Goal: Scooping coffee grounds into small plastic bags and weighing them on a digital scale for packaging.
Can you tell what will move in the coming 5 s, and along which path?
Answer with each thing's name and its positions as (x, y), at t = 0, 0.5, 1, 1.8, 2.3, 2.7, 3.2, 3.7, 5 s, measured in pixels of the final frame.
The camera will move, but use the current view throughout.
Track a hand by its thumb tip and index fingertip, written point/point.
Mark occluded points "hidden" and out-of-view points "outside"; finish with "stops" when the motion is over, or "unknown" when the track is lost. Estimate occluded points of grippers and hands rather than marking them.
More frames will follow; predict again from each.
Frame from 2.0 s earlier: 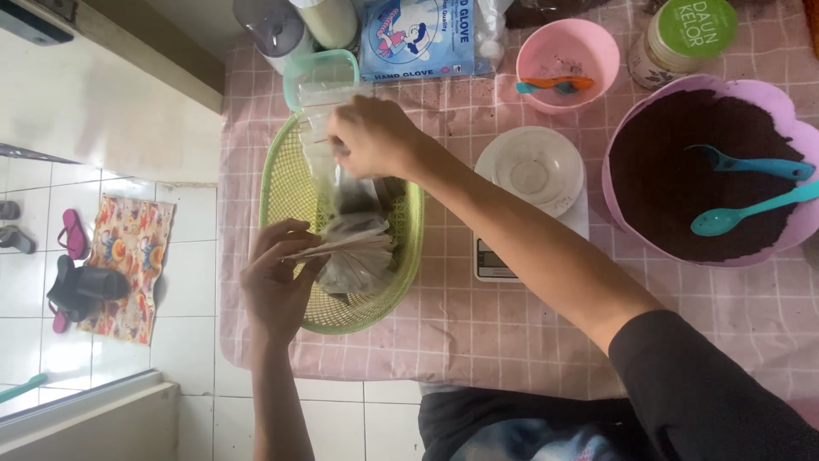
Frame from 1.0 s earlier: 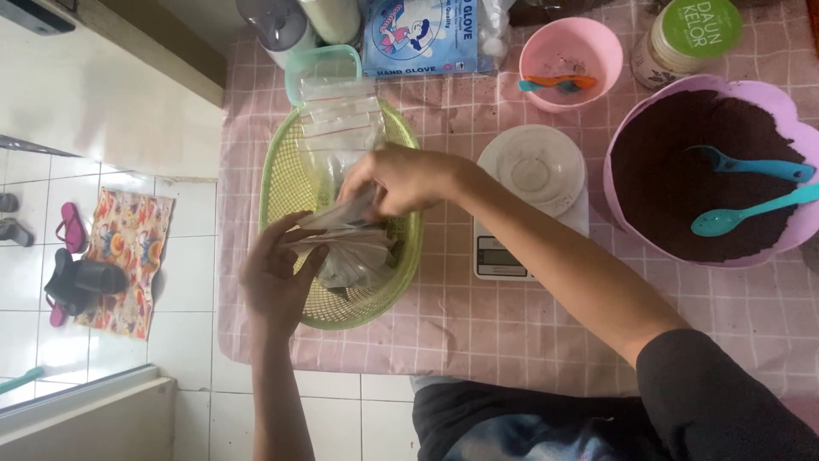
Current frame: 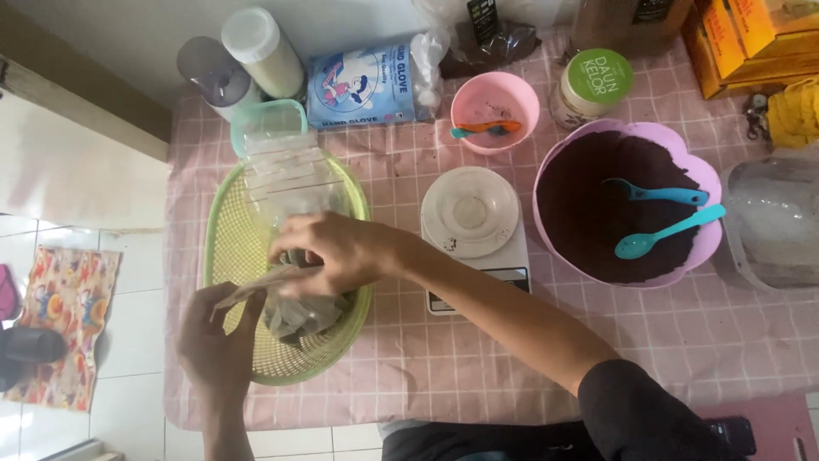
bunch of small filled plastic bags: (302, 305) (299, 294) (296, 296) (303, 293) (297, 297) (299, 311) (298, 312) (297, 300) (298, 289)
left hand: (259, 295)/(238, 290) (267, 298)/(228, 278) (265, 298)/(205, 279) (270, 295)/(242, 278) (274, 307)/(229, 275) (269, 308)/(233, 281) (274, 306)/(261, 295) (261, 311)/(232, 292) (242, 258)/(222, 251)
right hand: (284, 297)/(274, 268) (306, 248)/(280, 249) (277, 266)/(268, 255) (302, 193)/(306, 164) (294, 268)/(276, 257) (289, 205)/(287, 207) (319, 261)/(327, 243) (294, 220)/(296, 221) (290, 211)/(290, 192)

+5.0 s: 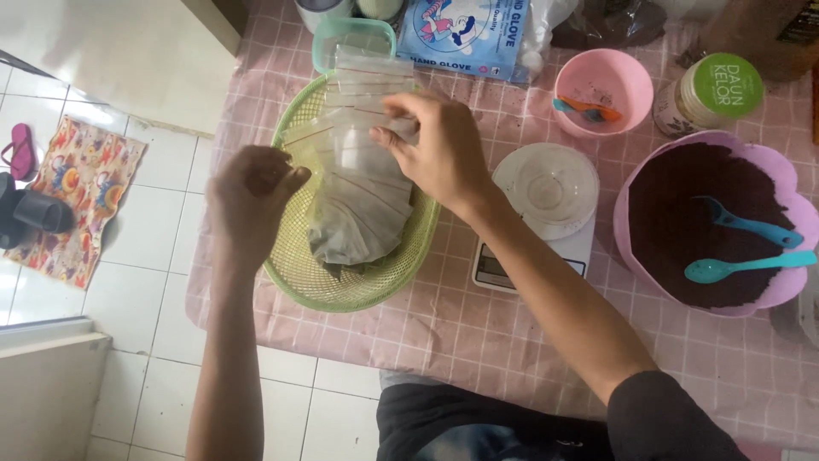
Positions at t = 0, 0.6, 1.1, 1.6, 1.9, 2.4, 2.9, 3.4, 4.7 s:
bunch of small filled plastic bags: (357, 220) (354, 237) (346, 238) (344, 233) (343, 227) (334, 228) (373, 207) stops
blue measuring spoon: (749, 224) (749, 224) (749, 224) (749, 224) (749, 224) (749, 224) (749, 224) (754, 228) (812, 184)
left hand: (311, 173)/(292, 161) (340, 235)/(328, 198) (326, 226)/(313, 206) (316, 235)/(296, 207) (310, 237)/(297, 223) (306, 203)/(299, 189) (396, 253)/(388, 233) (539, 180)/(535, 158) (474, 141)/(487, 142)
right hand: (377, 136)/(382, 116) (375, 154)/(374, 161) (366, 147)/(374, 141) (368, 150)/(361, 130) (363, 218)/(374, 211) (354, 175)/(335, 142) (583, 198)/(580, 170) (763, 242)/(778, 234) (784, 185)/(793, 190)

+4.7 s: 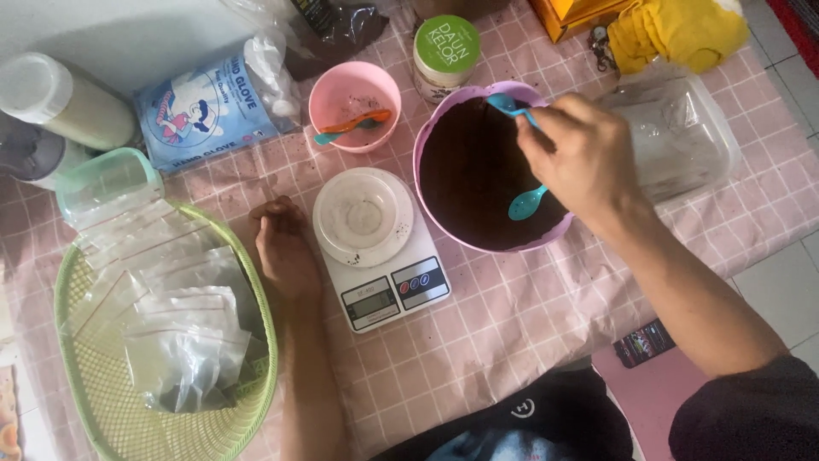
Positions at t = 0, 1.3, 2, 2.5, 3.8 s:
blue measuring spoon: (527, 114) (488, 191) (506, 149) (510, 148) (503, 154)
left hand: (265, 220)/(280, 212) (270, 215)/(287, 215) (351, 244)/(304, 201) (389, 283)/(322, 211) (312, 229)/(274, 187)
right hand: (517, 120)/(526, 121) (494, 193)/(495, 194) (520, 139)/(522, 142) (526, 139)/(529, 137) (516, 145)/(521, 147)

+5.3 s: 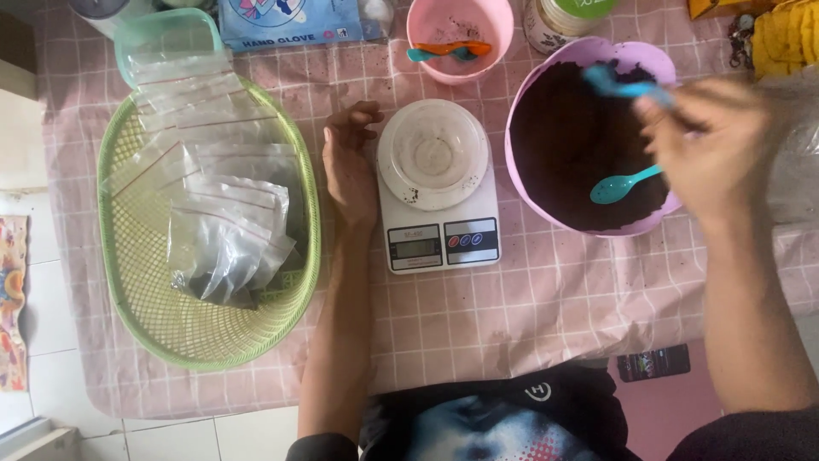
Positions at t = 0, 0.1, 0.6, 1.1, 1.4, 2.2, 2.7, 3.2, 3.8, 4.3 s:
blue measuring spoon: (633, 88) (598, 124) (648, 111) (640, 112) (586, 165) (601, 126) (598, 134) (589, 163) (614, 99) (636, 64)
left hand: (329, 130)/(364, 126) (328, 130)/(361, 127) (338, 127)/(367, 127) (348, 129)/(364, 129) (349, 130)/(364, 130) (337, 123)/(358, 123) (346, 127)/(361, 132) stops
right hand: (640, 92)/(650, 88) (597, 134)/(607, 125) (647, 118)/(655, 117) (641, 121)/(653, 122) (599, 177)/(599, 165) (605, 135)/(604, 129) (599, 143)/(603, 147) (590, 172)/(593, 174) (643, 79)/(643, 94) (666, 47)/(665, 60)

